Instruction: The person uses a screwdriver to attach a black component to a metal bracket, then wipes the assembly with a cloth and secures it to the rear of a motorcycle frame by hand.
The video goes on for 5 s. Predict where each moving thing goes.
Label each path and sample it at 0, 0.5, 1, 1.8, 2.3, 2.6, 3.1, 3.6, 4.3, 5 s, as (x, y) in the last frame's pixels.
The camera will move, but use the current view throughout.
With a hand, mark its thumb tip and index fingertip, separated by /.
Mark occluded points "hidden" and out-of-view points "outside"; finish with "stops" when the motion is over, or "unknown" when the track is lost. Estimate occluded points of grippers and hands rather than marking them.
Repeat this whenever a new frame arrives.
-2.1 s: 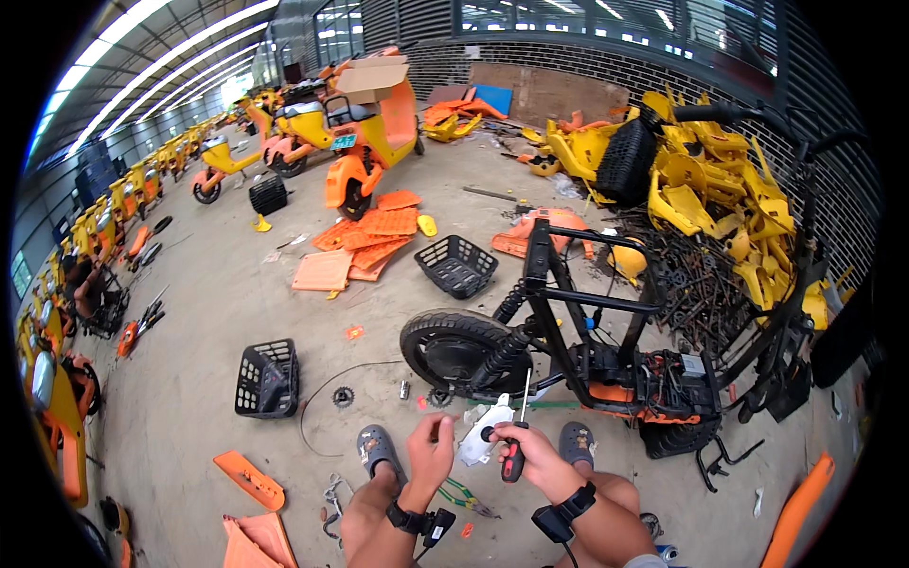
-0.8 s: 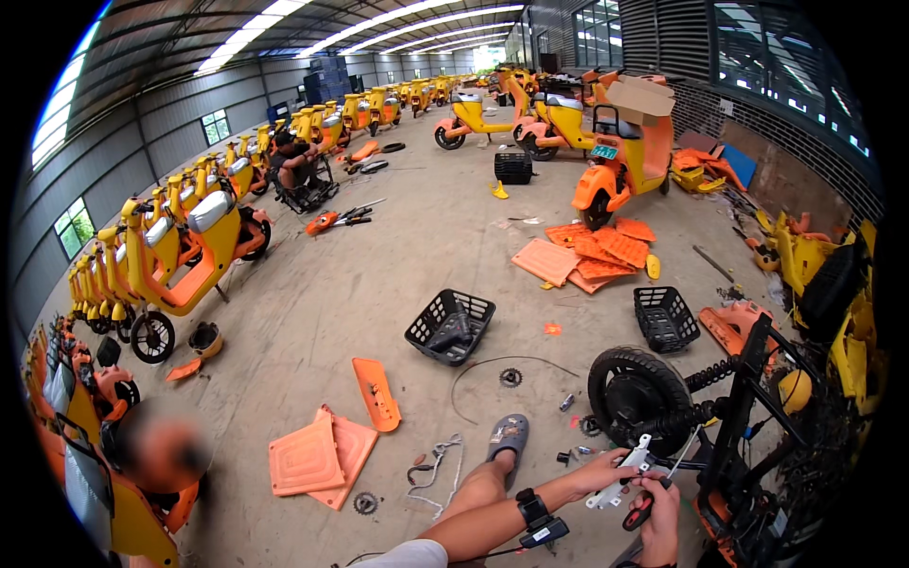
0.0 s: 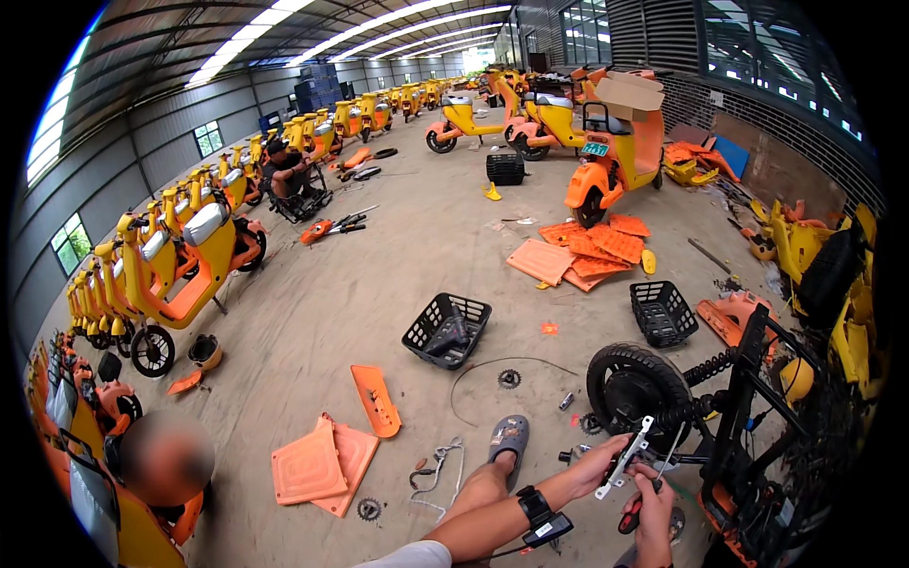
black oval component with silver metal bracket: (626, 457) (628, 455) (624, 459) (598, 438) (601, 438) (596, 435) (600, 440) (599, 440) (597, 438) (617, 431)
left hand: (628, 439)/(639, 441) (621, 442)/(621, 430) (621, 434)/(642, 447) (587, 410)/(615, 420) (600, 409)/(617, 411) (598, 409)/(614, 409) (601, 422)/(617, 415) (601, 424)/(616, 417) (604, 428)/(614, 416) (618, 435)/(630, 418)
right hand: (641, 477)/(639, 468) (634, 477)/(635, 464) (630, 482)/(633, 468) (654, 494)/(667, 466) (641, 503)/(649, 490) (644, 505)/(652, 494) (653, 503)/(661, 492) (650, 505)/(660, 493) (659, 495)/(656, 491) (671, 496)/(662, 499)

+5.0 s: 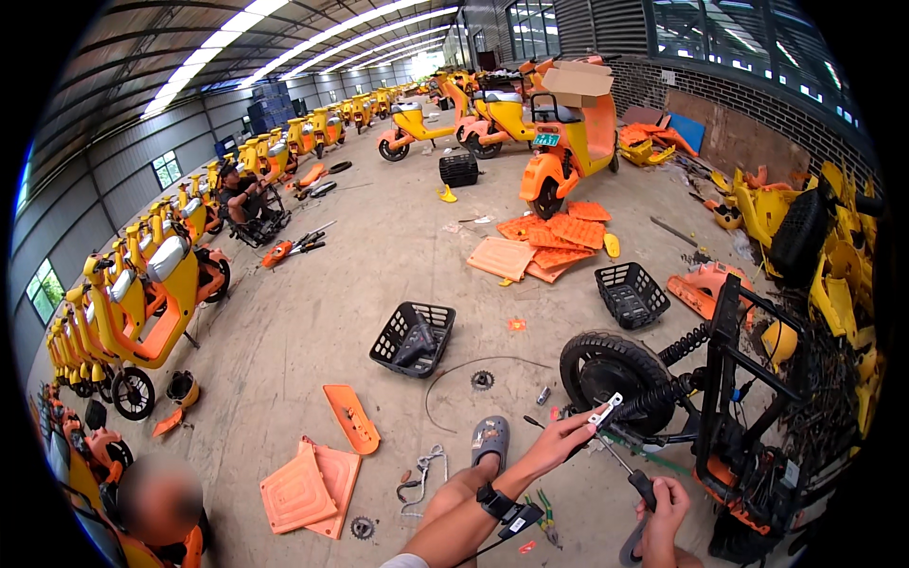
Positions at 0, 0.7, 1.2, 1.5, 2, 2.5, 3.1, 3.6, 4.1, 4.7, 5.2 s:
black oval component with silver metal bracket: (592, 423) (595, 421) (584, 423) (561, 420) (568, 425) (568, 421) (576, 423) (575, 428) (580, 423) (577, 422) (586, 422)
screwdriver with red and black handle: (635, 476) (635, 476) (628, 471) (620, 480) (613, 483) (608, 481) (610, 485) (609, 488) (611, 485) (610, 485) (618, 486)
left hand: (594, 427)/(604, 408) (593, 425)/(605, 408) (586, 420)/(594, 410) (548, 394)/(576, 400) (557, 398)/(580, 399) (561, 401)/(575, 394) (568, 405)/(585, 403) (569, 409)/(585, 405) (581, 411)/(591, 404) (584, 417)/(586, 414) (600, 436)/(592, 410)
right hand: (661, 480)/(653, 484) (660, 482)/(653, 483) (652, 479)/(646, 480) (642, 490)/(645, 487) (639, 491)/(641, 488) (633, 487)/(631, 484) (635, 487)/(628, 489) (630, 500)/(636, 494) (637, 495)/(637, 494) (657, 478)/(650, 478) (679, 488)/(665, 485)

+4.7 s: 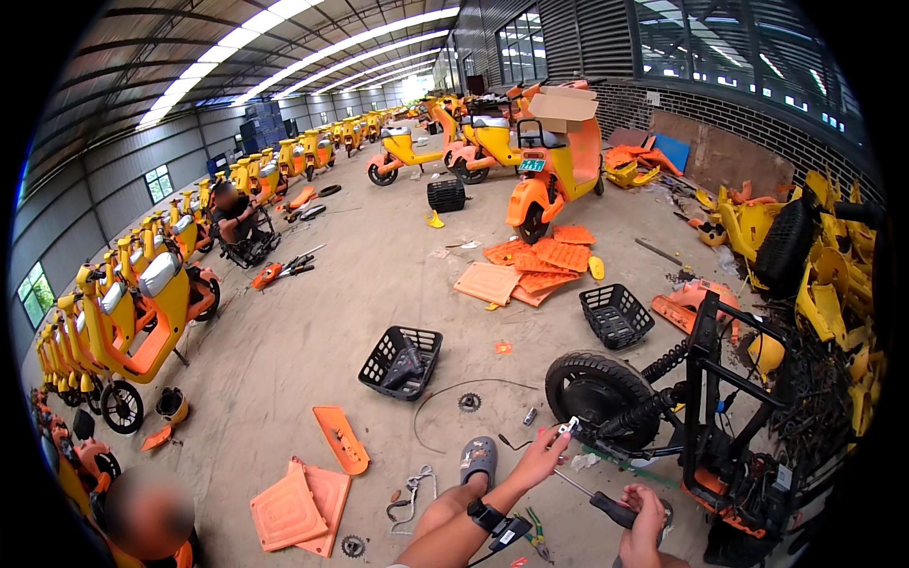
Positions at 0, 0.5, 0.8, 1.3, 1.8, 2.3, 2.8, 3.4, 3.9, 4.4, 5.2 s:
black oval component with silver metal bracket: (561, 439) (570, 439) (557, 432) (532, 430) (546, 434) (547, 436) (541, 437) (556, 450) (563, 453) (555, 447) (573, 447)
screwdriver with red and black handle: (596, 498) (605, 499) (595, 495) (603, 487) (602, 495) (598, 498) (587, 497) (593, 507) (606, 502) (599, 499) (631, 501)
left hand: (567, 434)/(570, 431) (584, 452)/(575, 428) (571, 443)/(564, 428) (520, 411)/(543, 409) (529, 410)/(555, 410) (536, 414)/(557, 414) (535, 416)/(550, 416) (556, 428)/(569, 431) (561, 430)/(572, 436) (555, 427)/(564, 432) (566, 423)/(589, 429)
right hand: (643, 490)/(635, 490) (666, 499)/(652, 497) (642, 494)/(629, 493) (635, 492)/(633, 487) (631, 499)/(634, 497) (624, 505)/(629, 500) (616, 498)/(613, 496) (626, 505)/(624, 505) (646, 489)/(641, 492) (639, 488)/(634, 491) (678, 491)/(670, 492)

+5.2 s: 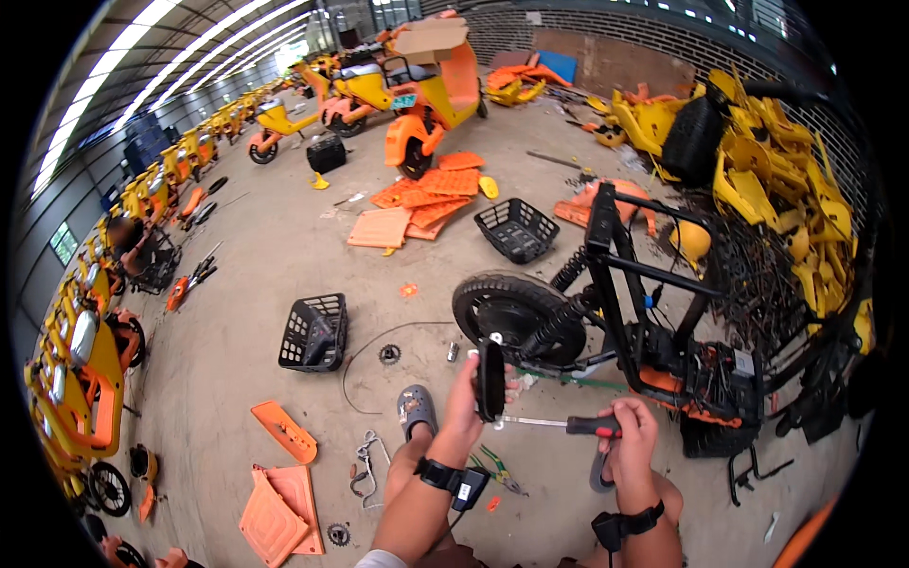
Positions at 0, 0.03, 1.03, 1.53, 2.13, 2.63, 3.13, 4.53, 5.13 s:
screwdriver with red and black handle: (571, 425) (574, 421) (562, 398) (566, 402) (552, 403) stops
left hand: (473, 356)/(502, 356) (469, 355)/(500, 354) (487, 389)/(480, 375) (491, 393)/(486, 370) (485, 390)/(480, 369) (491, 385)/(489, 369) (488, 382)/(486, 370) (509, 392)/(497, 368) (520, 394)/(497, 365)
right hand: (622, 404)/(614, 406) (625, 403)/(616, 404) (614, 396)/(602, 400) (616, 401)/(605, 405) (602, 400)/(592, 403) (601, 402)/(591, 405) (590, 407)/(581, 406) (578, 420)/(570, 418) (583, 413)/(576, 413)

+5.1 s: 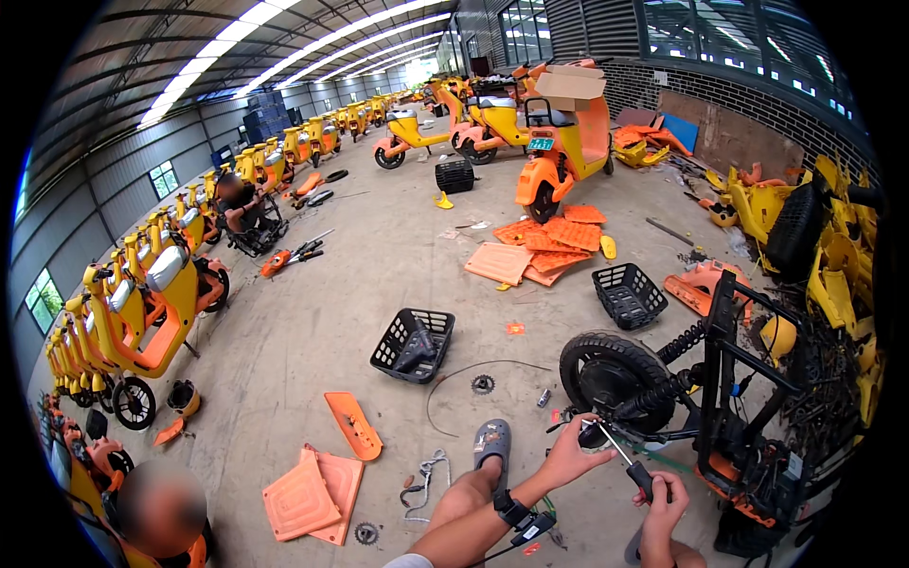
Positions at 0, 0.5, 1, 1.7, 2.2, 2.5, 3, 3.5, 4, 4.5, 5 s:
black oval component with silver metal bracket: (594, 435) (593, 434) (600, 440) (594, 477) (617, 481) (608, 467) (601, 468) (598, 473) stops
screwdriver with red and black handle: (633, 467) (638, 472) (641, 469) (637, 435) (618, 436) (597, 433) stops
left hand: (612, 449)/(599, 419) (604, 442)/(599, 422) (607, 433)/(601, 417) (606, 457)/(616, 444) (627, 464)/(635, 452) (623, 447)/(622, 443) (622, 455)/(617, 452) (616, 463)/(611, 456) (611, 469)/(609, 457) stops
right hand: (660, 478)/(653, 477) (668, 481)/(658, 482) (672, 478)/(662, 477) (651, 473)/(658, 450) (638, 475)/(648, 452) (721, 490)/(713, 495) (567, 559)/(547, 547) outside outside/(646, 559) outside outside

